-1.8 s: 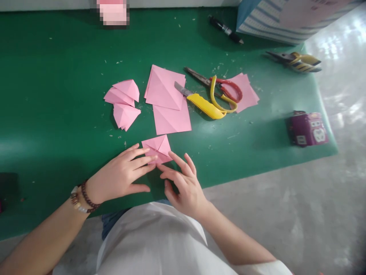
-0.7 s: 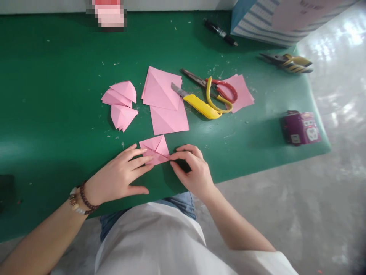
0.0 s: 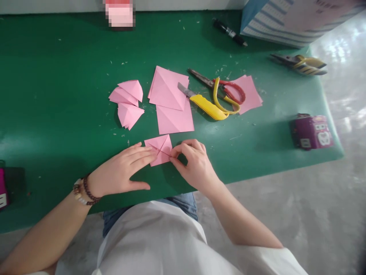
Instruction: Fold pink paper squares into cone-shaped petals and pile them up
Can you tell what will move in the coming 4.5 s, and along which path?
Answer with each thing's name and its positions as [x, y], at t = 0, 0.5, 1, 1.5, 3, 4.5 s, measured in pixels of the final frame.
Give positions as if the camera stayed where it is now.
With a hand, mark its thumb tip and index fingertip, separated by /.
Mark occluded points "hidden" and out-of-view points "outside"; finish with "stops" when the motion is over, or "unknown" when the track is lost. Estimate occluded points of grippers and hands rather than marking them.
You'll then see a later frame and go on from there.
left hand: [151, 185]/[158, 159] [148, 179]/[153, 168] [148, 178]/[151, 169] [149, 183]/[159, 167] [153, 184]/[161, 163] [151, 186]/[161, 155]
right hand: [173, 156]/[173, 157] [165, 156]/[166, 156] [164, 154]/[167, 155] [165, 155]/[170, 155] [168, 186]/[166, 181] [154, 166]/[155, 171]

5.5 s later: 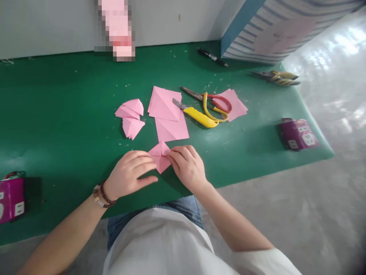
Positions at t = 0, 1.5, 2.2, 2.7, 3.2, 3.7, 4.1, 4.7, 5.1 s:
partly folded pink paper square: [161, 157] [154, 146] [156, 145] [149, 146] [158, 147] [152, 142] [149, 143] [147, 145] [148, 148]
left hand: [156, 176]/[160, 164] [148, 147]/[145, 140] [150, 146]/[154, 135] [147, 147]/[149, 130] [153, 152]/[149, 123] [146, 144]/[142, 123] [143, 143]/[144, 128] [144, 138]/[145, 139] [146, 138]/[145, 140]
right hand: [171, 155]/[166, 154] [161, 147]/[165, 142] [168, 143]/[168, 127] [158, 144]/[155, 145] [169, 140]/[164, 133] [160, 147]/[151, 139] [157, 154]/[148, 143] [159, 152]/[150, 143] [160, 151]/[151, 144]

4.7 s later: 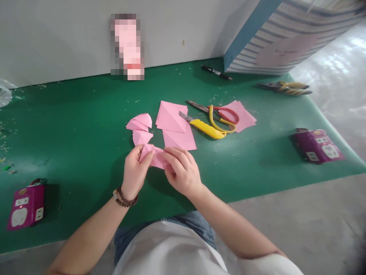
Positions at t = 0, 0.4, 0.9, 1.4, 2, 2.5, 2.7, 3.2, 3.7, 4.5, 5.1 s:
partly folded pink paper square: [156, 157] [157, 159] [161, 161] [163, 161] [164, 160] [167, 163] [167, 164] [165, 160] [163, 160] [164, 166] [164, 169]
left hand: [153, 150]/[153, 151] [155, 150]/[154, 152] [157, 155]/[160, 152] [168, 166]/[166, 152] [159, 159]/[163, 148] [161, 158]/[164, 151] [162, 159]/[166, 152] [159, 157]/[164, 152] [148, 161]/[160, 150] [154, 159]/[161, 153] [155, 161]/[162, 156]
right hand: [167, 163]/[159, 154] [168, 163]/[160, 155] [173, 159]/[164, 154] [168, 161]/[166, 154] [168, 157]/[166, 156] [168, 155]/[168, 154] [169, 157]/[168, 156] [169, 156]/[166, 146] [175, 152]/[167, 153] [169, 155]/[166, 158] [166, 159]/[163, 158]

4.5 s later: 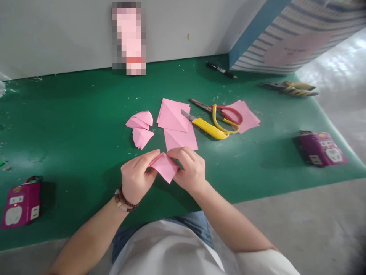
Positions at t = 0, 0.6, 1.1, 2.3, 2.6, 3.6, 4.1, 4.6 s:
left hand: [154, 159]/[162, 153] [155, 161]/[163, 156] [153, 161]/[162, 158] [154, 162]/[167, 153] [160, 160]/[169, 161] [157, 161]/[166, 160] [159, 157]/[156, 171] [159, 162]/[162, 160]
right hand: [170, 155]/[167, 158] [167, 159]/[165, 159] [168, 163]/[162, 159] [169, 158]/[162, 153] [172, 159]/[162, 156] [166, 156]/[164, 152] [169, 153]/[163, 154] [166, 157]/[157, 144]

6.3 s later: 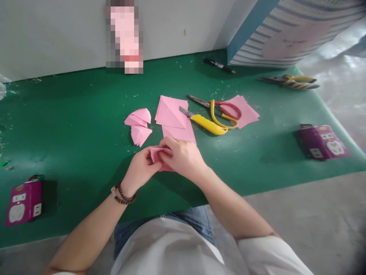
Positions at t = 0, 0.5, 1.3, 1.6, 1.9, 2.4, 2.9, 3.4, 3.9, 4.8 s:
partly folded pink paper square: [161, 157] [153, 150] [158, 160] stops
left hand: [159, 164]/[164, 151] [155, 149]/[153, 144] [160, 155]/[158, 156] [161, 156]/[159, 158] [162, 153]/[161, 156] [160, 153]/[157, 151] [155, 155]/[155, 155] [156, 156]/[158, 143] [158, 153]/[159, 152] [159, 158]/[159, 153]
right hand: [165, 152]/[160, 148] [162, 151]/[163, 138] [165, 152]/[161, 144] [166, 152]/[164, 150] [163, 152]/[161, 150] [166, 154]/[164, 151] [172, 156]/[163, 156] [163, 153]/[164, 152] [163, 154]/[163, 153] [167, 154]/[161, 154]

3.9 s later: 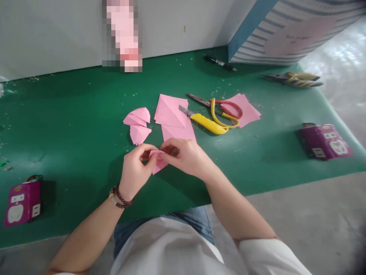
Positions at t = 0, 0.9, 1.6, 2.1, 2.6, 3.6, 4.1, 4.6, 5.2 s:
partly folded pink paper square: [158, 160] [159, 160] [155, 153] [154, 154] [154, 151] [158, 145] [157, 150] [158, 158] [159, 161]
left hand: [157, 153]/[158, 152] [158, 158]/[158, 153] [157, 153]/[157, 149] [155, 153]/[155, 158] [155, 149]/[157, 143] [157, 148]/[159, 155] [160, 151]/[156, 143] [157, 154]/[161, 153] [159, 155]/[161, 159]
right hand: [162, 154]/[162, 153] [166, 154]/[160, 154] [161, 152]/[160, 151] [162, 155]/[159, 153] [163, 147]/[155, 147] [168, 144]/[161, 140] [168, 147]/[163, 143] [168, 151]/[166, 152] [166, 154]/[163, 156]

